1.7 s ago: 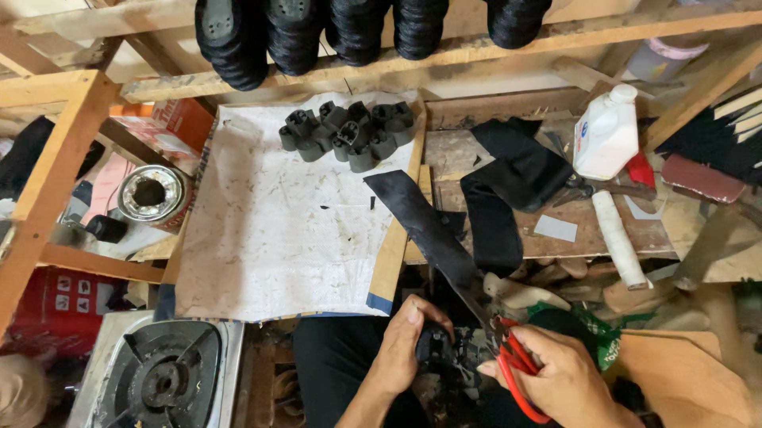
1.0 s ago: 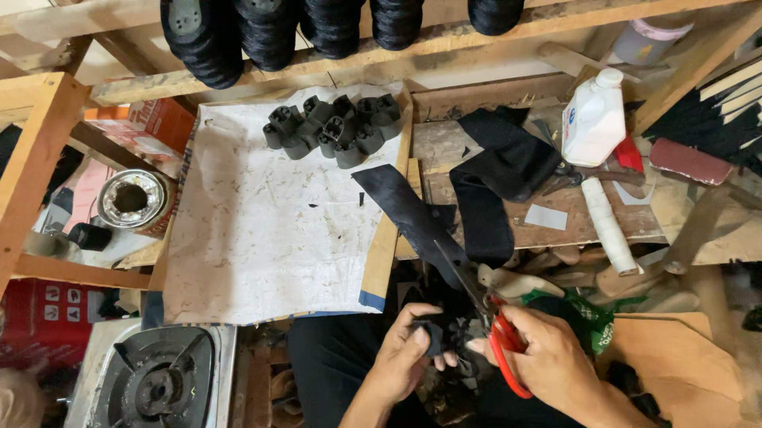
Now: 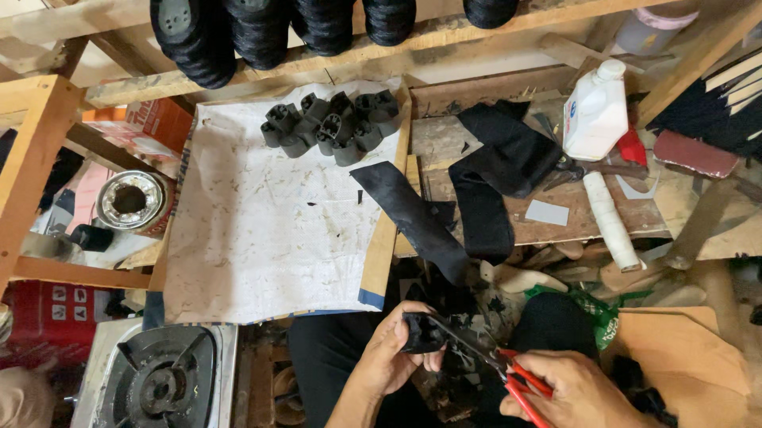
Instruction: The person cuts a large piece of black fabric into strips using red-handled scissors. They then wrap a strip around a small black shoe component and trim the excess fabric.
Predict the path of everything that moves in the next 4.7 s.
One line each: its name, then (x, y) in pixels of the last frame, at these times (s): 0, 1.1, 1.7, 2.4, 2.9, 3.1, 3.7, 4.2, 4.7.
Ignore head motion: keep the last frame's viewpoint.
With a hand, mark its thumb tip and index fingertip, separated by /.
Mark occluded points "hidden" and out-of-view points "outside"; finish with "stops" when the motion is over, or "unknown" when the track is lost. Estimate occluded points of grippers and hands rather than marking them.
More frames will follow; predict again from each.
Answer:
red-handled scissors: (499, 363) (502, 348) (498, 348) (507, 346) (514, 348) (515, 346) (513, 353) stops
black fabric-wrapped shoe heel: (424, 333) (423, 331) (436, 337) (439, 342) (422, 318) (428, 322) (426, 329) stops
left hand: (398, 323)/(429, 316) (401, 316)/(434, 315) (417, 323)/(443, 323) (423, 330)/(447, 325) (439, 341)/(430, 296) (443, 346)/(439, 299) (438, 354)/(441, 310) stops
right hand: (507, 397)/(514, 375) (519, 388)/(520, 340) (512, 386)/(516, 338) (515, 389)/(520, 360) (528, 386)/(536, 338) (530, 387)/(542, 341) (523, 397)/(532, 360) (529, 398)/(534, 356) (540, 407)/(538, 381)

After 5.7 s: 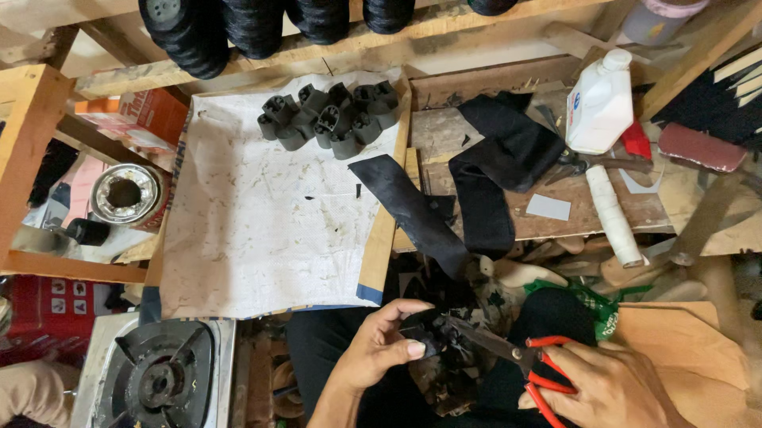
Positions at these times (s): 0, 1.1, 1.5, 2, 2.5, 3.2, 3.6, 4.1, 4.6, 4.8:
red-handled scissors: (520, 355) (508, 354) (504, 352) (509, 352) (505, 350) (519, 343) (514, 346) (518, 344) (508, 348) (507, 354)
black fabric-wrapped shoe heel: (424, 332) (435, 345) (435, 342) (438, 338) (438, 343) (423, 310) (428, 312) stops
left hand: (421, 348)/(429, 311) (431, 356)/(445, 320) (426, 351)/(444, 321) (426, 347)/(446, 318) (430, 350)/(449, 321) (446, 327)/(425, 283) (446, 328)/(424, 276) (451, 330)/(424, 292) stops
right hand: (538, 399)/(544, 348) (516, 403)/(519, 352) (515, 401)/(523, 349) (516, 389)/(517, 360) (513, 398)/(519, 346) (518, 387)/(527, 337) (514, 392)/(525, 343) (519, 385)/(529, 348) (510, 391)/(522, 352) (508, 397)/(516, 355)

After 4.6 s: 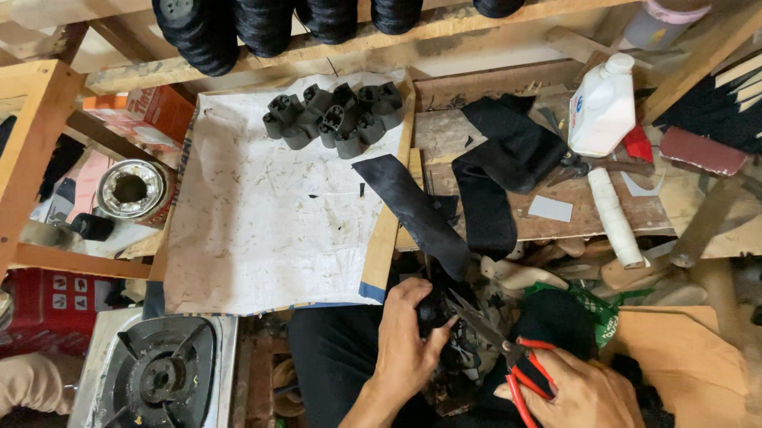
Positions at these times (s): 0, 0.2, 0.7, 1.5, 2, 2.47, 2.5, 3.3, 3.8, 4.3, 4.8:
red-handled scissors: (508, 348) (507, 354) (502, 356) (522, 347) (517, 349) (510, 349) (510, 349) (509, 354) (523, 341) (510, 348) (508, 348)
black fabric-wrapped shoe heel: (431, 313) (432, 312) (431, 313) (431, 325) (435, 338) (432, 341) (433, 341) (438, 347) (432, 335) (430, 317) (431, 319)
left hand: (450, 323)/(426, 286) (450, 324)/(427, 285) (451, 323)/(426, 288) (451, 350)/(442, 300) (452, 372)/(451, 302) (447, 374)/(451, 303) (447, 373)/(451, 303) (449, 380)/(458, 311) (451, 363)/(450, 312) (451, 336)/(432, 289) (452, 339)/(432, 294)
right hand: (509, 391)/(523, 352) (508, 397)/(516, 355) (499, 401)/(509, 357) (541, 395)/(544, 359) (539, 388)/(545, 337) (534, 388)/(537, 337) (535, 388)/(537, 338) (524, 395)/(535, 345) (522, 381)/(534, 334) (516, 390)/(531, 341) (512, 389)/(521, 342)

